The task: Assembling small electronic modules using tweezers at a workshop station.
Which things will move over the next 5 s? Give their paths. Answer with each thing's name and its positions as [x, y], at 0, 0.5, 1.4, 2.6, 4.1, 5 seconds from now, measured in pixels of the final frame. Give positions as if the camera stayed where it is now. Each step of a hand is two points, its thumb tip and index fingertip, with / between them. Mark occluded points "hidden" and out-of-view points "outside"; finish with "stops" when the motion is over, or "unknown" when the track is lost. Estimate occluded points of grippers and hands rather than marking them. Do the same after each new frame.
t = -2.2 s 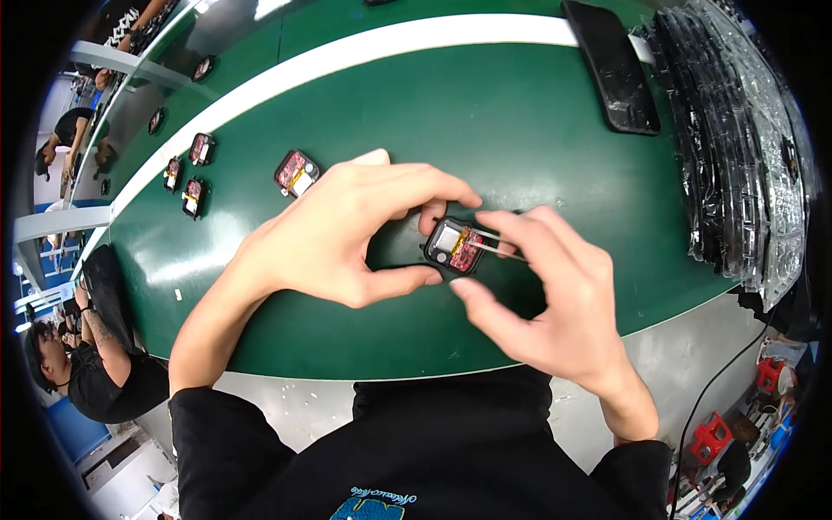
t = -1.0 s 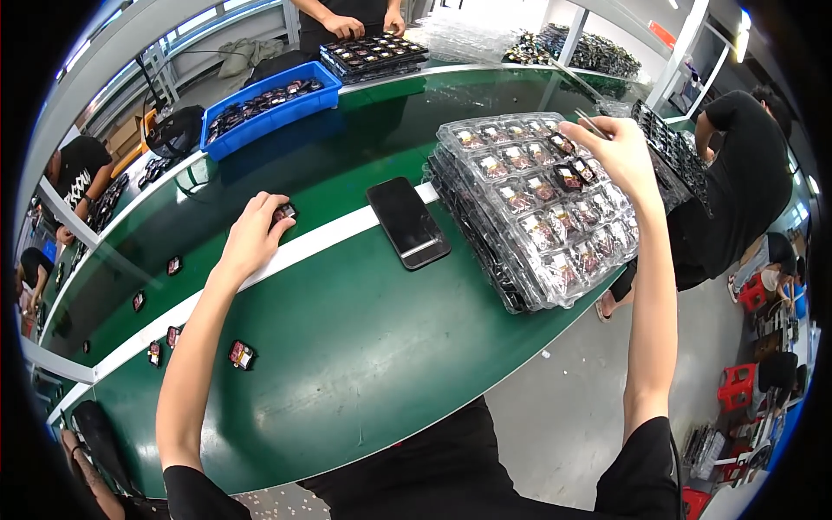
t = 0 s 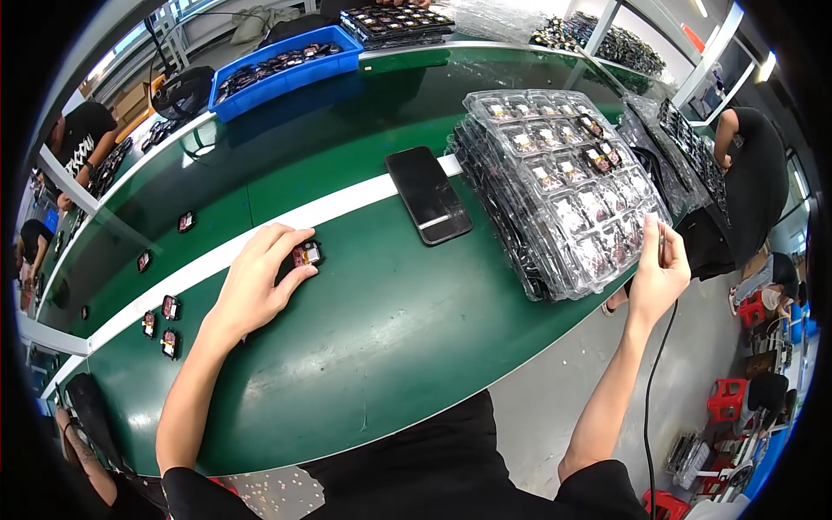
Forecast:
metal tweezers: [662, 247] [474, 334] [403, 328] [403, 336] [414, 339] [569, 250]
black module with red circuit board: [307, 255] [344, 317] [353, 328] [350, 337] [393, 318] [563, 141]
left hand: [311, 272]/[309, 238] [361, 352]/[349, 286] [355, 363]/[355, 310] [344, 376]/[349, 323] [274, 221]/[279, 182] [369, 328]/[358, 305]
right hand: [653, 218]/[651, 223] [471, 353]/[462, 336] [397, 328]/[391, 320] [396, 336]/[386, 326] [402, 344]/[403, 296] [566, 263]/[550, 254]

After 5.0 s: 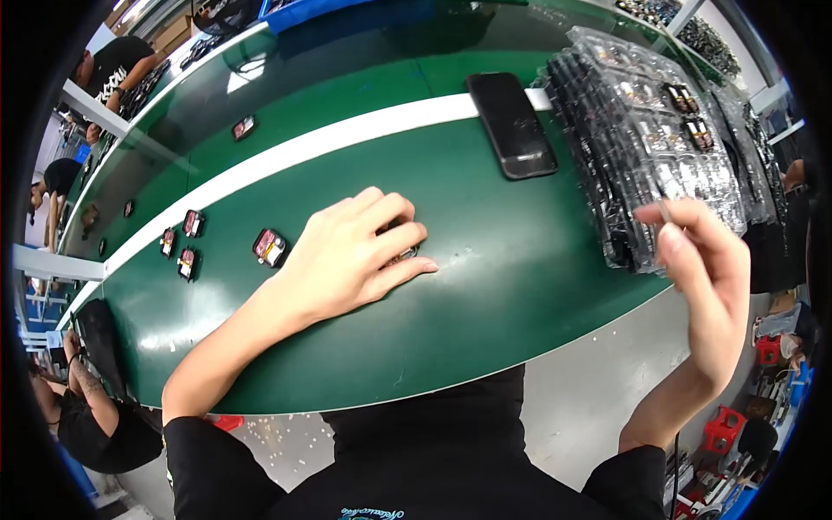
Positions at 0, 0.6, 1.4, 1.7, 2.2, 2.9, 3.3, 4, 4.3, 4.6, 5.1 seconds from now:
metal tweezers: [667, 218] [465, 300] [445, 294] [434, 292] [433, 291] [447, 303] [449, 303] [449, 304] [442, 305] [454, 304] [424, 298]
black module with red circuit board: [403, 247] [388, 293] [396, 294] [398, 295] [398, 294] [390, 304] [390, 305] [391, 307] [391, 305] [393, 304] [400, 299]
left hand: [420, 267]/[411, 240] [383, 325]/[392, 265] [388, 336]/[392, 267] [388, 334]/[390, 269] [388, 335]/[389, 268] [375, 348]/[384, 279] [378, 347]/[384, 281] [378, 346]/[385, 282] [380, 342]/[384, 283] [384, 338]/[393, 280] [374, 329]/[404, 262]
right hand: [662, 233]/[644, 218] [453, 301]/[450, 293] [443, 295]/[435, 282] [445, 296]/[431, 277] [442, 296]/[429, 279] [444, 303]/[432, 292] [445, 303]/[433, 294] [443, 304]/[429, 295] [444, 304]/[430, 292] [452, 305]/[442, 288] [404, 322]/[409, 280]

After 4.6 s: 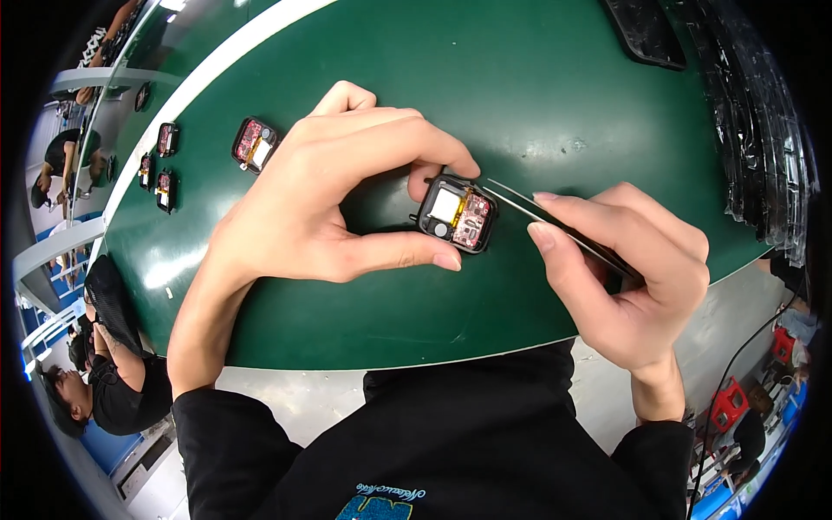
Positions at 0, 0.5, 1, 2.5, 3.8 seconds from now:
metal tweezers: [559, 227] [510, 210] hidden [604, 188] [592, 196]
black module with red circuit board: hidden outside outside [538, 171] [538, 159]
left hand: [440, 267]/[461, 176] [425, 252]/[484, 147] outside [474, 217]/[513, 135] [471, 226]/[499, 135]
right hand: [552, 226]/[545, 198] [473, 243]/[490, 178] unknown

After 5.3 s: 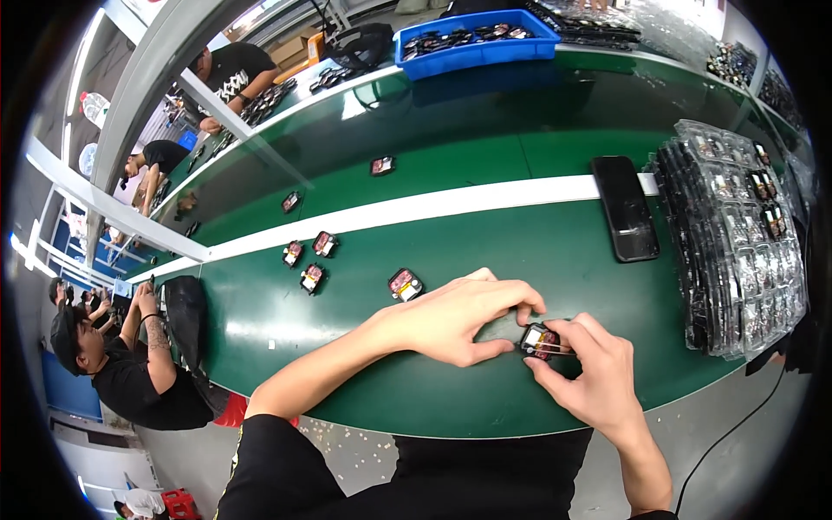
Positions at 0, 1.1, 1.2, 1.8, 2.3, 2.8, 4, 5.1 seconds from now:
metal tweezers: [559, 350] [773, 321] [643, 369] [581, 337] [570, 339] [568, 335] [570, 348] [563, 355]
black module with red circuit board: [541, 343] [762, 219] stops
black module with red circuit board: [382, 166] [549, 317] [532, 311] [528, 318] [528, 329] [528, 328] [522, 338] [523, 337]
left hand: [504, 349]/[539, 309] [526, 346]/[565, 294] [522, 352]/[550, 284] [512, 348]/[530, 302] [511, 363]/[531, 312] [512, 361]/[528, 306] [505, 371]/[522, 323] [514, 359]/[527, 327]
right hand: [536, 361]/[552, 328] [765, 318]/[752, 289] [632, 378]/[627, 346] [570, 336]/[565, 323] [565, 338]/[559, 327] [569, 340]/[562, 323] [563, 347]/[555, 335] [562, 354]/[558, 343]

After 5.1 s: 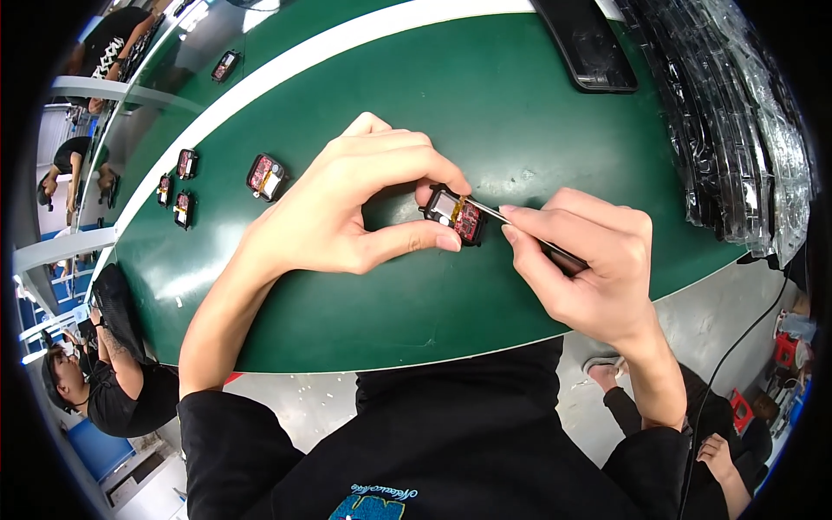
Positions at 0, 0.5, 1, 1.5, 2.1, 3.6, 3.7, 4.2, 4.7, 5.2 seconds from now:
metal tweezers: [525, 234] [494, 207] [779, 106] hidden [590, 234] [528, 209] [526, 210] [531, 210] [529, 218] [527, 224]
black module with red circuit board: [455, 214] [467, 210] [724, 76] hidden hidden hidden hidden hidden hidden hidden
black module with red circuit board: [225, 65] [225, 65] [237, 63] [401, 102] [451, 175] [458, 194] [458, 194] [453, 202] [452, 209] [451, 212]
left hand: [450, 249]/[461, 197] [436, 251]/[481, 168] [248, 75]/[239, 49] [387, 135]/[414, 84] [439, 218]/[453, 140] [438, 234]/[457, 167] [439, 233]/[458, 169] [429, 244]/[453, 175] [429, 250]/[452, 185] [431, 251]/[455, 189]
right hand: [523, 232]/[515, 217] [474, 248]/[482, 183] unknown

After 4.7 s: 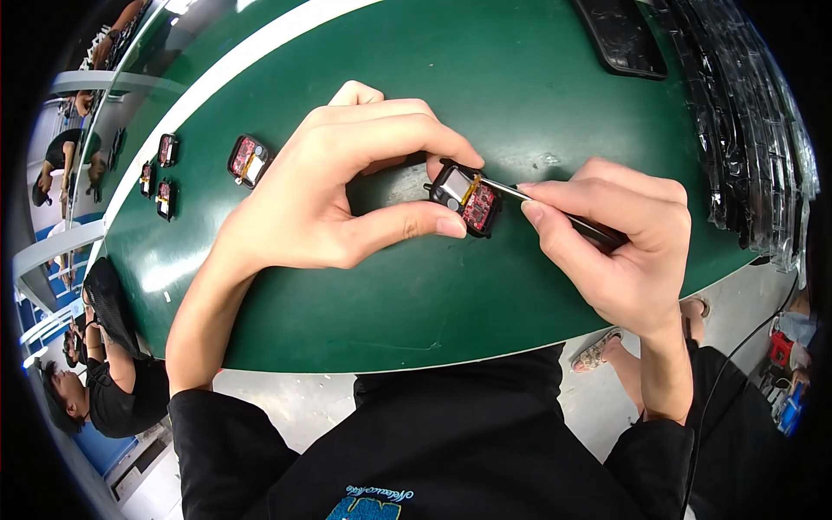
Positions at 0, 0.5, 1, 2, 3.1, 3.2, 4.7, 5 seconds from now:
metal tweezers: [551, 209] [548, 216] [510, 200] hidden [518, 198] [518, 199] [517, 213] [519, 217]
black module with red circuit board: [250, 160] [250, 160] [250, 160] [396, 156] [435, 197] [435, 198] [424, 209] [424, 213]
left hand: [436, 241]/[464, 168] [438, 243]/[467, 173] [424, 244]/[486, 153] [401, 192]/[421, 122] [420, 243]/[438, 162] [419, 242]/[439, 162] [402, 263]/[423, 173] [404, 259]/[421, 183]
right hand: [542, 209]/[529, 188] [542, 213]/[536, 196] [478, 233]/[495, 174] unknown

